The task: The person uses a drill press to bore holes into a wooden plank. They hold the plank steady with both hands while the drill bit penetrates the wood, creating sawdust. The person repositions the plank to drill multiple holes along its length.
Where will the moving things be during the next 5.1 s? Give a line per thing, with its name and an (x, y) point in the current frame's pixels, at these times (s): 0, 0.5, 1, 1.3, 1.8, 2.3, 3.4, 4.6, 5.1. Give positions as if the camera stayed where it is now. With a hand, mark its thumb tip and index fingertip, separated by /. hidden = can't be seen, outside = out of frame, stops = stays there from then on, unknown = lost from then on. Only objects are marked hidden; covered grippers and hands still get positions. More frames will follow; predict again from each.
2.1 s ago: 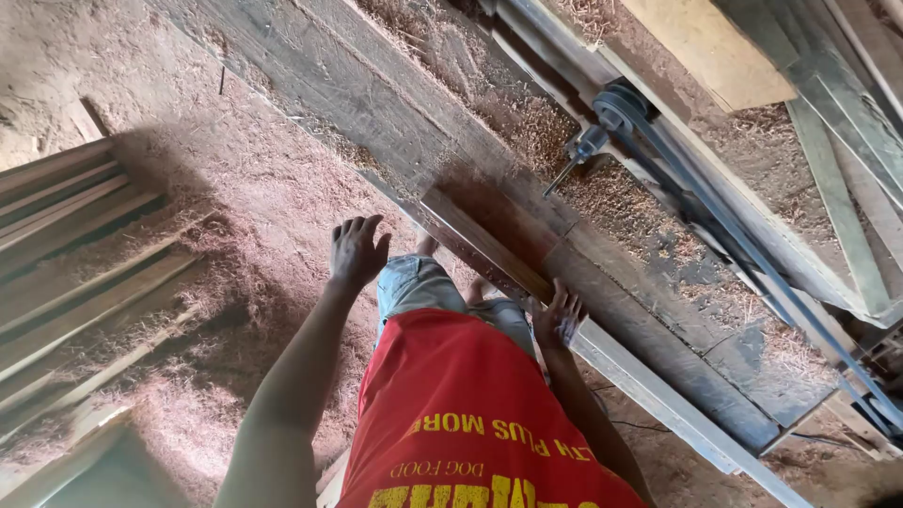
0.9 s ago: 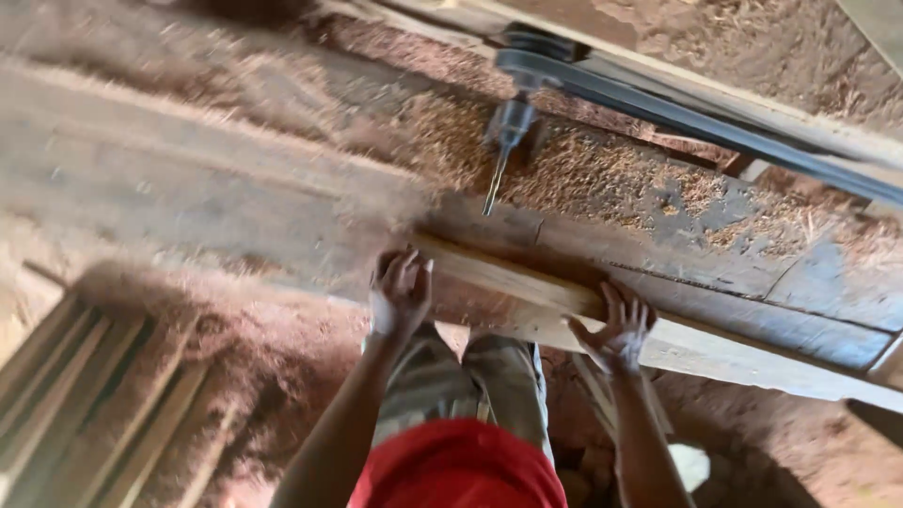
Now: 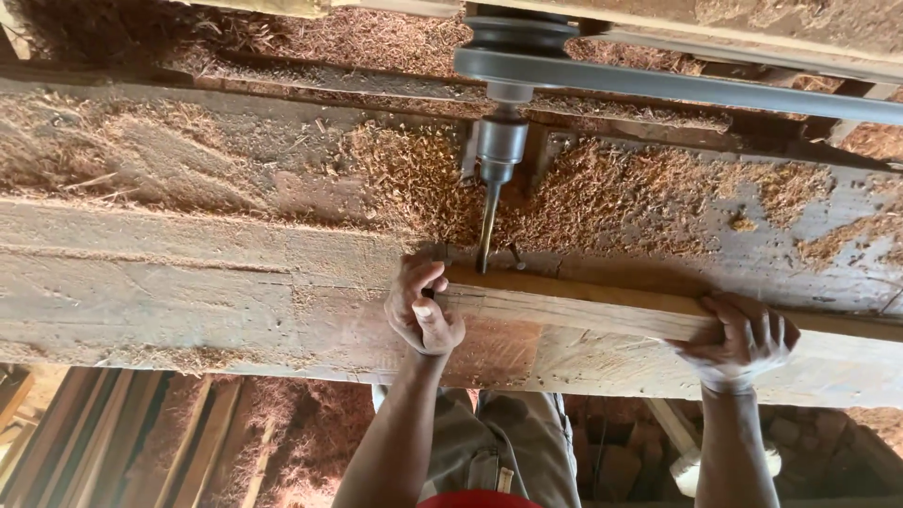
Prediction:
long wooden plank: (663, 316) (670, 313) (692, 302) (697, 299) (699, 296) (714, 292) (719, 291) (730, 316) (713, 336)
left hand: (421, 310)/(441, 265) (413, 316)/(432, 271) (430, 294)/(429, 258) (429, 290)/(445, 263) (432, 285)/(434, 257) (449, 293)/(428, 263) (439, 283)/(408, 241) (468, 248)/(450, 208) (442, 276)/(421, 255)
right hand: (667, 327)/(711, 304) (673, 335)/(712, 302) (673, 322)/(717, 297) (672, 321)/(719, 294) (673, 318)/(719, 291) (679, 312)/(725, 289) (695, 317)/(729, 284) (687, 314)/(737, 282) (677, 327)/(726, 294)

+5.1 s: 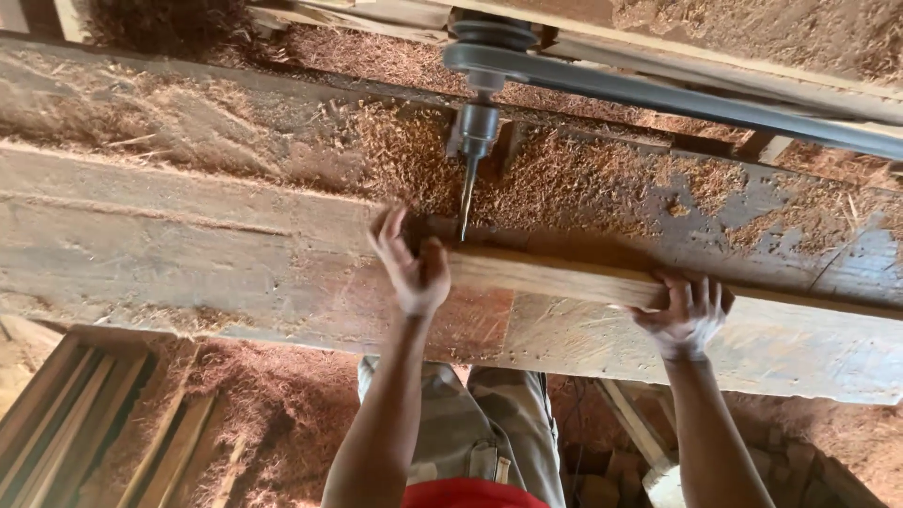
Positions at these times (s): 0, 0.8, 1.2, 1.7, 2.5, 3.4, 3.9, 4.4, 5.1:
long wooden plank: (645, 289) (595, 259) (601, 255) (611, 247) (612, 241) (616, 244) (619, 237) stops
left hand: (422, 235)/(404, 205) (418, 238)/(400, 215) (414, 237)/(397, 211) (425, 226)/(402, 197) (428, 222)/(409, 192) (429, 218)/(434, 214) (435, 215)/(435, 207) stops
right hand: (626, 300)/(666, 273) (561, 284)/(606, 263) (565, 285)/(614, 260) (567, 282)/(611, 258) (572, 279)/(616, 260) (574, 280)/(617, 263) (577, 278)/(619, 260) stops

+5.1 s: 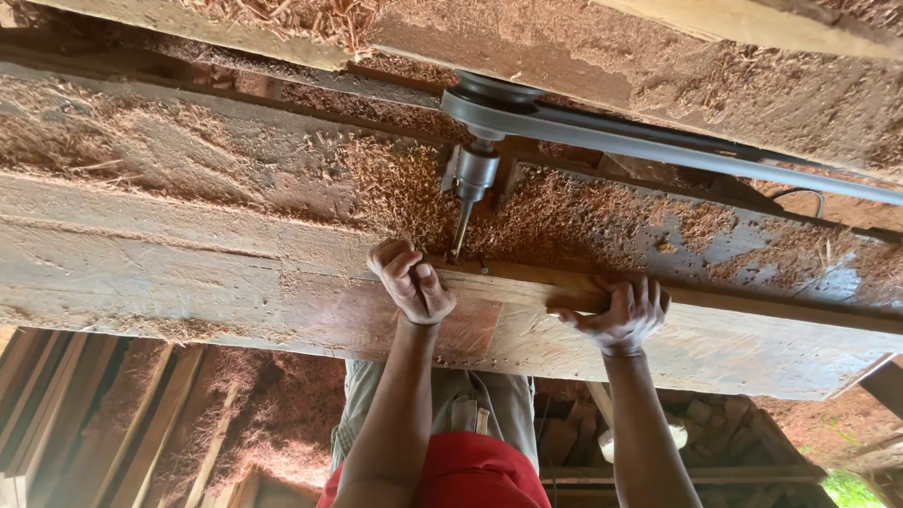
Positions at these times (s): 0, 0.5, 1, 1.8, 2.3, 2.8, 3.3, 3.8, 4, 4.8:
long wooden plank: (604, 294) (603, 297) (605, 295) (595, 301) (584, 309) (585, 305) (585, 307) (593, 306) stops
left hand: (422, 267)/(423, 250) (421, 265)/(419, 250) (420, 262)/(419, 246) (411, 249)/(409, 233) (404, 255)/(392, 232) (407, 268)/(394, 242) (403, 260)/(384, 244) (408, 247)/(395, 226) (411, 256)/(398, 233) (408, 246)/(394, 226)
right hand: (564, 313)/(607, 292) (561, 312)/(603, 290) (562, 312)/(604, 293) (555, 310)/(600, 283) (547, 314)/(591, 290) (543, 311)/(591, 293) (547, 310)/(594, 294) (543, 309)/(593, 292) stops

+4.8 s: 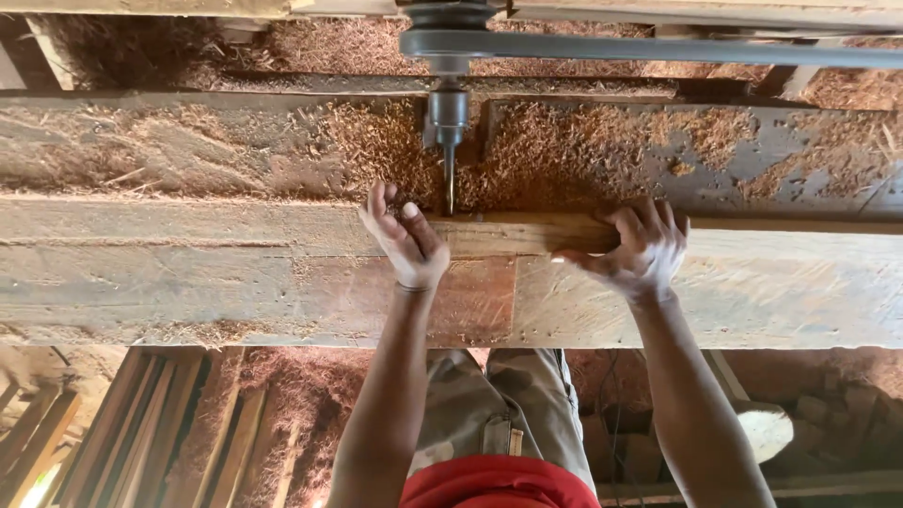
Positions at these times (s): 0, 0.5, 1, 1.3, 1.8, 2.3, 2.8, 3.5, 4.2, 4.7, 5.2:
long wooden plank: (612, 234) (656, 284) (453, 304) (335, 288) (302, 280) (257, 259) (255, 249) (234, 235) (235, 233) (229, 228) (224, 217)
left hand: (404, 205)/(384, 183) (517, 306)/(498, 275) (366, 310)/(351, 283) (361, 303)/(337, 270) (270, 268)/(264, 273) (229, 258)/(221, 259) (224, 247)/(220, 248) (207, 224)/(204, 232) (205, 220)/(205, 232) (203, 218)/(201, 230) (195, 207)/(197, 218)
right hand: (558, 253)/(611, 224) (540, 308)/(577, 269) (710, 324)/(733, 327) (681, 289)/(704, 269) (540, 266)/(545, 248) (497, 243)/(507, 223) (504, 239)/(515, 223) (506, 223)/(507, 210) (502, 221)/(504, 210) (497, 215)/(494, 207) (495, 203)/(492, 196)

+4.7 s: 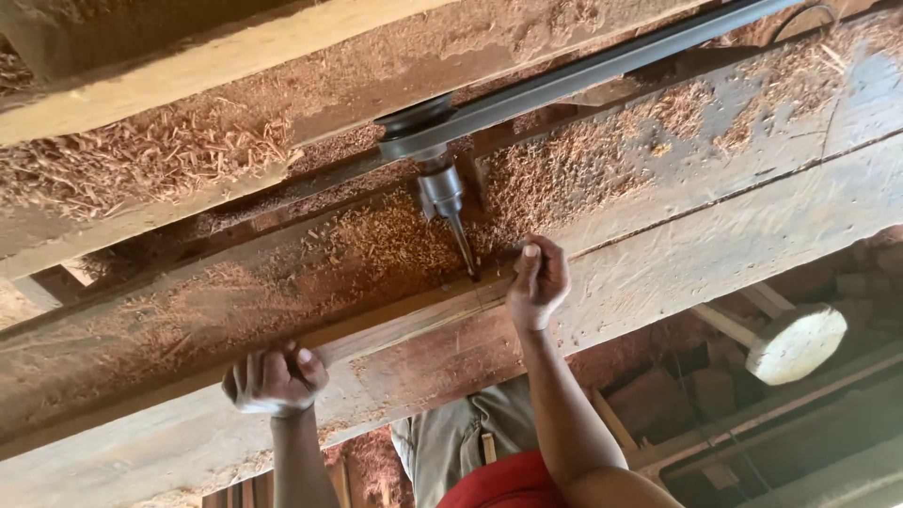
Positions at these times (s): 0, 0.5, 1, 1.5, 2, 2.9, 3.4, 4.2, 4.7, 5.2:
left hand: (294, 347)/(290, 354) (287, 341)/(284, 345) (286, 339)/(286, 346) (287, 345)/(287, 352) (291, 350)/(292, 359) (285, 345)/(283, 353) (285, 344)/(282, 344) (277, 341)/(271, 342) (292, 344)/(284, 340) (290, 346)/(284, 343)
right hand: (534, 246)/(527, 238) (528, 237)/(523, 231) (524, 229)/(519, 221) (525, 239)/(518, 232) (530, 260)/(527, 252) (525, 244)/(519, 238) (524, 234)/(519, 230) (526, 226)/(524, 220) (533, 232)/(529, 224) (533, 232)/(531, 224)

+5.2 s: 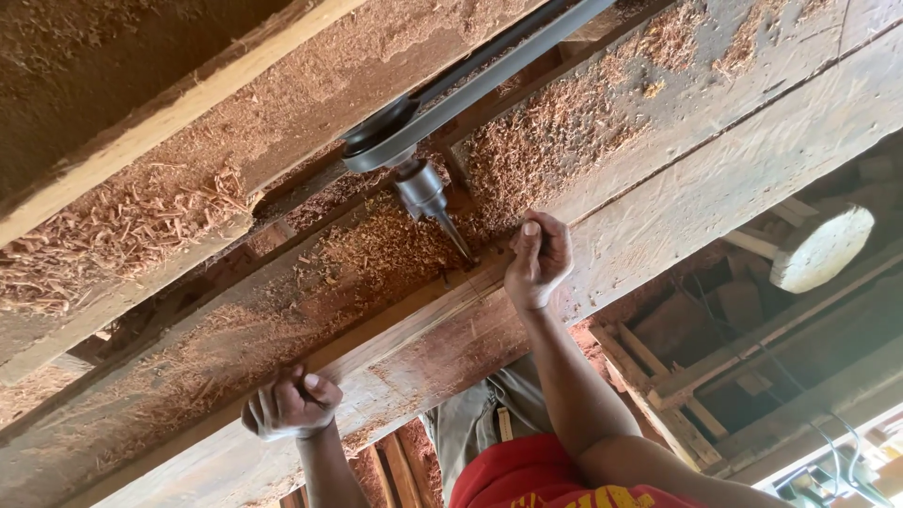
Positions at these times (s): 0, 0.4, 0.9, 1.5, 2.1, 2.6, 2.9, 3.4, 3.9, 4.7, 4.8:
long wooden plank: (332, 367) (329, 364) (333, 363) (337, 364) (346, 356) (346, 356) (346, 354) (351, 362) (347, 360) (337, 358) (343, 368)
left hand: (301, 374)/(296, 367) (299, 372)/(296, 367) (299, 366)/(301, 364) (294, 361)/(299, 366) (307, 362)/(309, 363) (302, 361)/(303, 360) (311, 362)/(307, 357) (314, 367)/(309, 362) (310, 364)/(306, 357) (299, 352)/(305, 364) (295, 352)/(302, 361)

